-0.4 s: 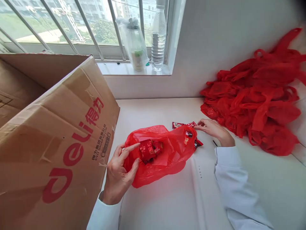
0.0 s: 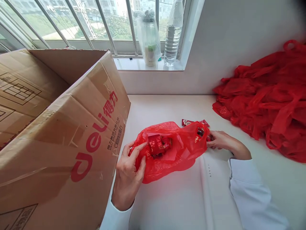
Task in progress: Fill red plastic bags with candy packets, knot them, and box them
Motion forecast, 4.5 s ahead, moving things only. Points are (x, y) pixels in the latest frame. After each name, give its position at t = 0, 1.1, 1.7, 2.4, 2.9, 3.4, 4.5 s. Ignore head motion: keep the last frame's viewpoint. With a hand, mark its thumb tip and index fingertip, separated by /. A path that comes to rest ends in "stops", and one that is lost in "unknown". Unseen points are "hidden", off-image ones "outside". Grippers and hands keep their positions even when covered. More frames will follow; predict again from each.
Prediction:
red plastic bag with candy: (168, 150) (159, 153) (159, 154) (167, 191) (179, 218) outside (147, 208)
dark red-tipped candy packet: (209, 138) (174, 187) (166, 152) hidden hidden hidden hidden
left hand: (141, 156)/(147, 144) (140, 158)/(146, 144) (124, 178)/(133, 171) (107, 199)/(123, 212) (165, 185)/(173, 180) (154, 181)/(159, 225) (132, 190)/(142, 192)
right hand: (204, 145)/(208, 143) (187, 187)/(183, 194) (188, 139)/(180, 136) (232, 128)/(236, 118) unknown

